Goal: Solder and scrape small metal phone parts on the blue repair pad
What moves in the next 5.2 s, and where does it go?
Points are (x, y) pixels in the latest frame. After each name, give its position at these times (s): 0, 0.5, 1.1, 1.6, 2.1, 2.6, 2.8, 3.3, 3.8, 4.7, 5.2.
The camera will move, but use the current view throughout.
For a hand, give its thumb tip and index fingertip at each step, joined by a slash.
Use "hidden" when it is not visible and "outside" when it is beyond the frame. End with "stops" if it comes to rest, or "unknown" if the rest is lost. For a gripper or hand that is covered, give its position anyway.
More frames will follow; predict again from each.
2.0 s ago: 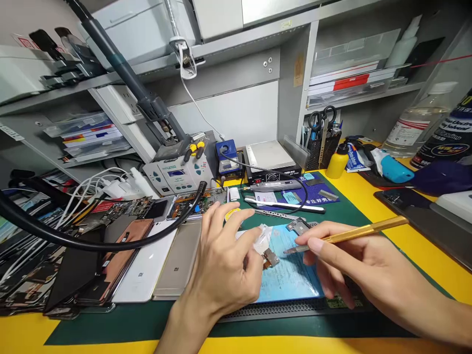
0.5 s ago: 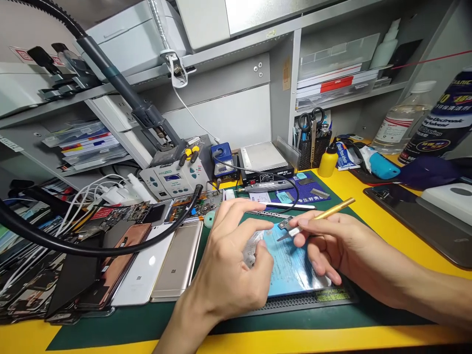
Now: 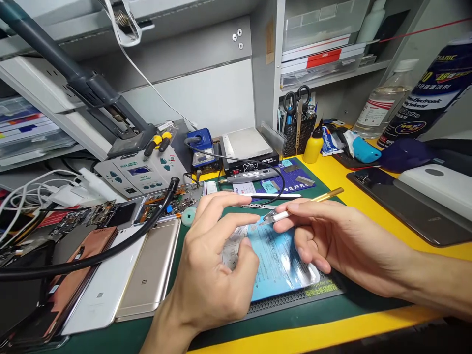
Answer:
left hand: (245, 238)/(261, 225) (239, 247)/(254, 234) (240, 255)/(258, 231) (241, 260)/(257, 236) (241, 262)/(258, 232) (241, 263)/(260, 232) (242, 264)/(261, 233) (242, 265)/(261, 235) (243, 266)/(264, 236) (242, 263)/(263, 235) (244, 263)/(261, 247)
right hand: (285, 207)/(278, 216) (287, 204)/(283, 217) (285, 207)/(283, 222) (284, 208)/(282, 223) (283, 210)/(276, 224) (281, 211)/(273, 227) (281, 211)/(273, 227) (281, 212)/(273, 224) (281, 212)/(272, 222) (284, 213)/(274, 222) (285, 212)/(281, 225)

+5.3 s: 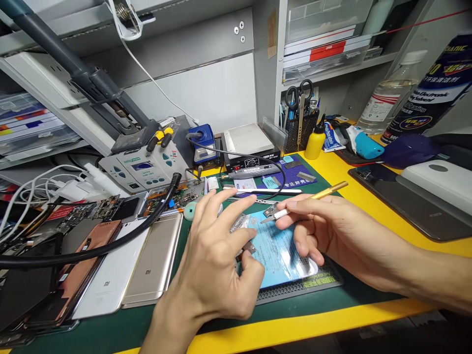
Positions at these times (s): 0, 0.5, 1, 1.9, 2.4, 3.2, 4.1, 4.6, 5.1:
left hand: (245, 255)/(261, 242) (241, 255)/(260, 229) (243, 259)/(266, 225) (241, 259)/(264, 226) (247, 256)/(266, 226) (242, 230)/(255, 220) (241, 251)/(258, 232) (244, 256)/(263, 230) (245, 257)/(264, 229)

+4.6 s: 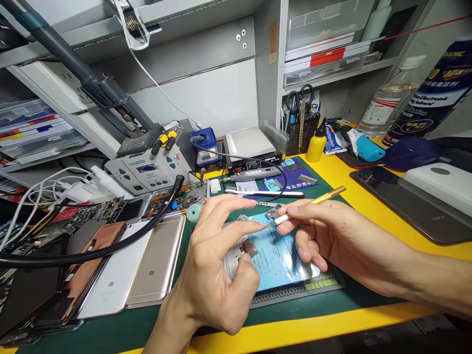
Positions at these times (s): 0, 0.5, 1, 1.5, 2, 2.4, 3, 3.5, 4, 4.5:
left hand: (246, 257)/(266, 232) (247, 258)/(266, 231) (247, 257)/(268, 232) (250, 254)/(265, 240) (244, 246)/(260, 234) (247, 247)/(266, 230) (252, 269)/(273, 255) (245, 266)/(269, 244) (250, 272)/(272, 249) (244, 264)/(271, 231)

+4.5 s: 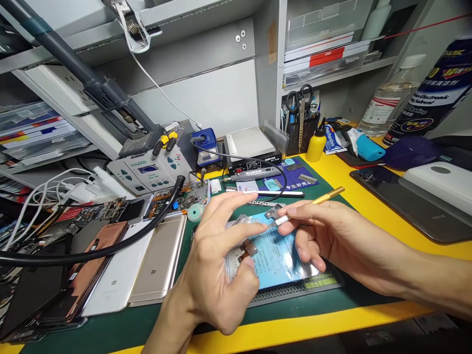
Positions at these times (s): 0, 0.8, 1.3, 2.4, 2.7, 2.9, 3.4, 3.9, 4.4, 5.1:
gold-handled craft knife: (304, 208) (304, 208) (303, 208) (308, 206) (309, 203) (311, 199) (310, 198) (307, 201) stops
left hand: (244, 262)/(270, 230) (242, 262)/(270, 231) (248, 240)/(264, 231) (259, 231)/(266, 231) (253, 230)/(263, 227) (249, 229)/(258, 230) (260, 251)/(269, 235) (248, 212)/(247, 221) (265, 216)/(269, 226) (272, 217)/(276, 227)
right hand: (285, 211)/(279, 220) (285, 209)/(279, 220) (285, 210)/(281, 221) (288, 206)/(283, 220) (289, 204)/(287, 218) (290, 199)/(288, 211) (290, 199)/(286, 211) (288, 202)/(286, 220) (288, 203)/(282, 216) (288, 204)/(282, 212)

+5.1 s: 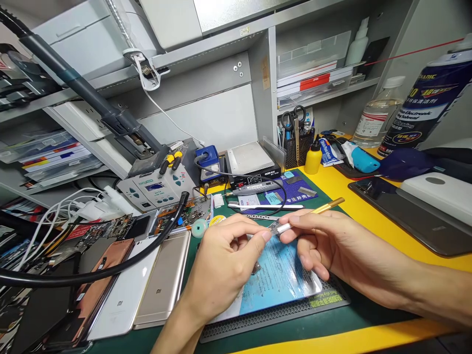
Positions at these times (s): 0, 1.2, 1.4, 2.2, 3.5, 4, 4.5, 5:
left hand: (272, 233)/(277, 243) (267, 227)/(263, 248) (269, 226)/(263, 251) (235, 233)/(224, 259) (239, 239)/(244, 248) (234, 243)/(244, 246) (225, 248)/(247, 241) (227, 246)/(245, 243)
right hand: (287, 220)/(281, 228) (289, 219)/(279, 228) (289, 219)/(279, 230) (288, 217)/(281, 226) (287, 217)/(287, 236) stops

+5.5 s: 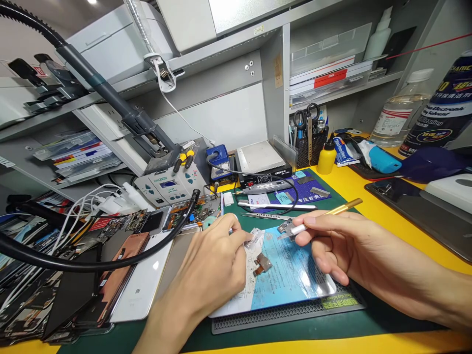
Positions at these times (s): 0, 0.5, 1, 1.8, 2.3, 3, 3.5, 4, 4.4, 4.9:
gold-handled craft knife: (320, 218) (319, 218) (316, 223) (314, 225) (325, 212) (317, 238) (312, 236) (316, 228) (312, 230) (306, 228)
left hand: (237, 243)/(254, 243) (232, 262)/(233, 271) (253, 281)/(255, 275) (257, 276)/(258, 274) (259, 269)/(261, 269) (264, 271)/(268, 266) (262, 270)/(266, 265) (262, 269)/(266, 263) (262, 269)/(266, 263) (263, 267)/(266, 258)
right hand: (300, 217)/(298, 231) (298, 218)/(298, 234) (295, 224)/(295, 241) (295, 227)/(291, 236) (304, 217)/(305, 228) (286, 252)/(289, 262) (284, 249)/(287, 265) (289, 240)/(294, 257) (289, 238)/(286, 250) (288, 234)/(290, 248)

